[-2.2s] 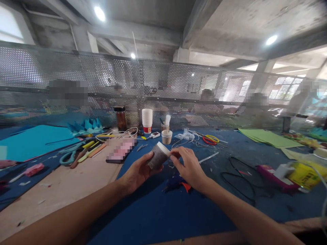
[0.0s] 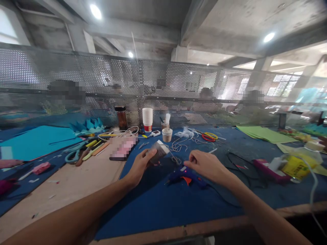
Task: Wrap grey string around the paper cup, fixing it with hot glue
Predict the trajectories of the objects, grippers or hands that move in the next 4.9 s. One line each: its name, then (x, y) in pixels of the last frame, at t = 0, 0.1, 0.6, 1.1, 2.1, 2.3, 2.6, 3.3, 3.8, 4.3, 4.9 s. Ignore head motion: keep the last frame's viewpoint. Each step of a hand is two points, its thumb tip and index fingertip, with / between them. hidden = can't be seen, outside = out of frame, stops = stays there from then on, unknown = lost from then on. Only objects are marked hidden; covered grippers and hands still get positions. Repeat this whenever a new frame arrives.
blue hot glue gun: (183, 176) (182, 176) (182, 166) (180, 133) (178, 151) stops
right hand: (185, 162)/(191, 163) (188, 170)/(195, 171) (187, 168)/(194, 169) (180, 141)/(183, 142) (176, 158)/(180, 159) (176, 158)/(180, 159) (176, 158)/(180, 160) (177, 158)/(180, 160) (176, 158)/(181, 159) stops

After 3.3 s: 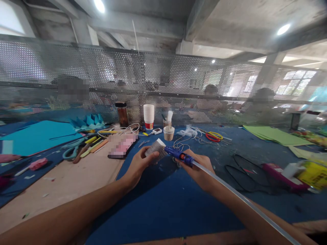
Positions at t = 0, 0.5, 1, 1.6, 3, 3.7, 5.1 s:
left hand: (159, 152)/(157, 149) (159, 152)/(157, 149) (159, 151)/(157, 149) (158, 150)/(157, 149) (155, 148)/(157, 149) stops

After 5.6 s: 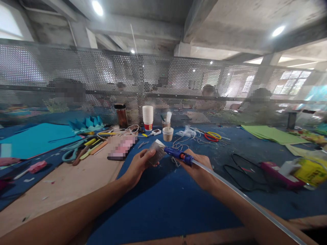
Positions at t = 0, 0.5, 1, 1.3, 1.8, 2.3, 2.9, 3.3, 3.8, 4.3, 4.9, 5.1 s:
blue hot glue gun: (178, 154) (185, 148) (186, 177) (187, 185) stops
grey string: (178, 145) (178, 145) (178, 145) (178, 145) (173, 153) (173, 151) (173, 149) (173, 150) (174, 149) stops
left hand: (156, 150)/(159, 153) (151, 146)/(157, 149) (150, 145)/(156, 148) (152, 146)/(157, 149) (153, 149)/(159, 149) (151, 147)/(157, 149) (153, 148)/(156, 151) (151, 146)/(156, 148) (151, 146)/(157, 147) (151, 147)/(157, 146) (151, 147)/(159, 147) (152, 147)/(160, 148)
right hand: (179, 159)/(185, 162) (179, 154)/(187, 162) (188, 177)/(198, 186) (192, 175)/(202, 178) (167, 152)/(167, 149) (172, 147)/(171, 149) (168, 158)/(165, 157) (173, 156)/(169, 158) stops

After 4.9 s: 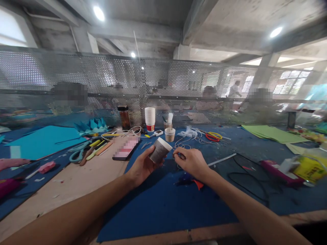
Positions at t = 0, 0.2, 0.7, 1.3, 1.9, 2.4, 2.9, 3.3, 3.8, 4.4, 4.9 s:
left hand: (155, 147)/(162, 147) (156, 147)/(163, 147) (157, 148)/(163, 148) (157, 148)/(164, 149) (156, 147)/(169, 154) (164, 154)/(164, 150) (162, 153)/(158, 146) (162, 153)/(160, 148) (162, 153)/(163, 150) stops
right hand: (177, 155)/(174, 157) (177, 155)/(174, 156) (177, 155)/(174, 156) (177, 155)/(175, 157) (175, 154)/(173, 151) (177, 153)/(174, 146) (172, 154)/(173, 156) (173, 155)/(174, 157) (173, 155)/(174, 159) (172, 153)/(172, 155) (175, 147)/(175, 151)

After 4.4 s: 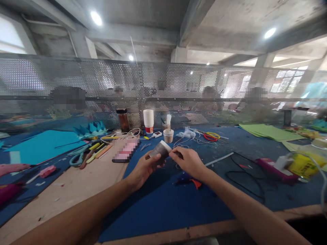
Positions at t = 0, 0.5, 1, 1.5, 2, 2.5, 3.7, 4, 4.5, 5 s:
string-wrapped paper cup: (160, 152) (161, 153) (163, 153) (164, 155) (166, 157) (164, 155) (156, 149) stops
blue hot glue gun: (186, 179) (186, 179) (186, 179) (186, 179) (186, 179) (186, 179) (178, 134) (183, 140) (176, 150) (177, 150)
grey string: (176, 146) (176, 145) (178, 144) (180, 145) (182, 146) (177, 144) stops
left hand: (161, 154)/(163, 152) (161, 153)/(161, 150) (162, 153)/(163, 152) (163, 154)/(165, 154) (164, 157)/(166, 155) (163, 155)/(163, 153) (154, 149)/(156, 148) stops
right hand: (170, 154)/(170, 156) (173, 148)/(173, 152) (181, 139)/(174, 139) (182, 147)/(178, 145) (177, 154)/(173, 154) (193, 159)/(198, 162) (178, 140)/(180, 140) (178, 148)/(178, 147) (173, 158)/(175, 160) (174, 157)/(175, 156)

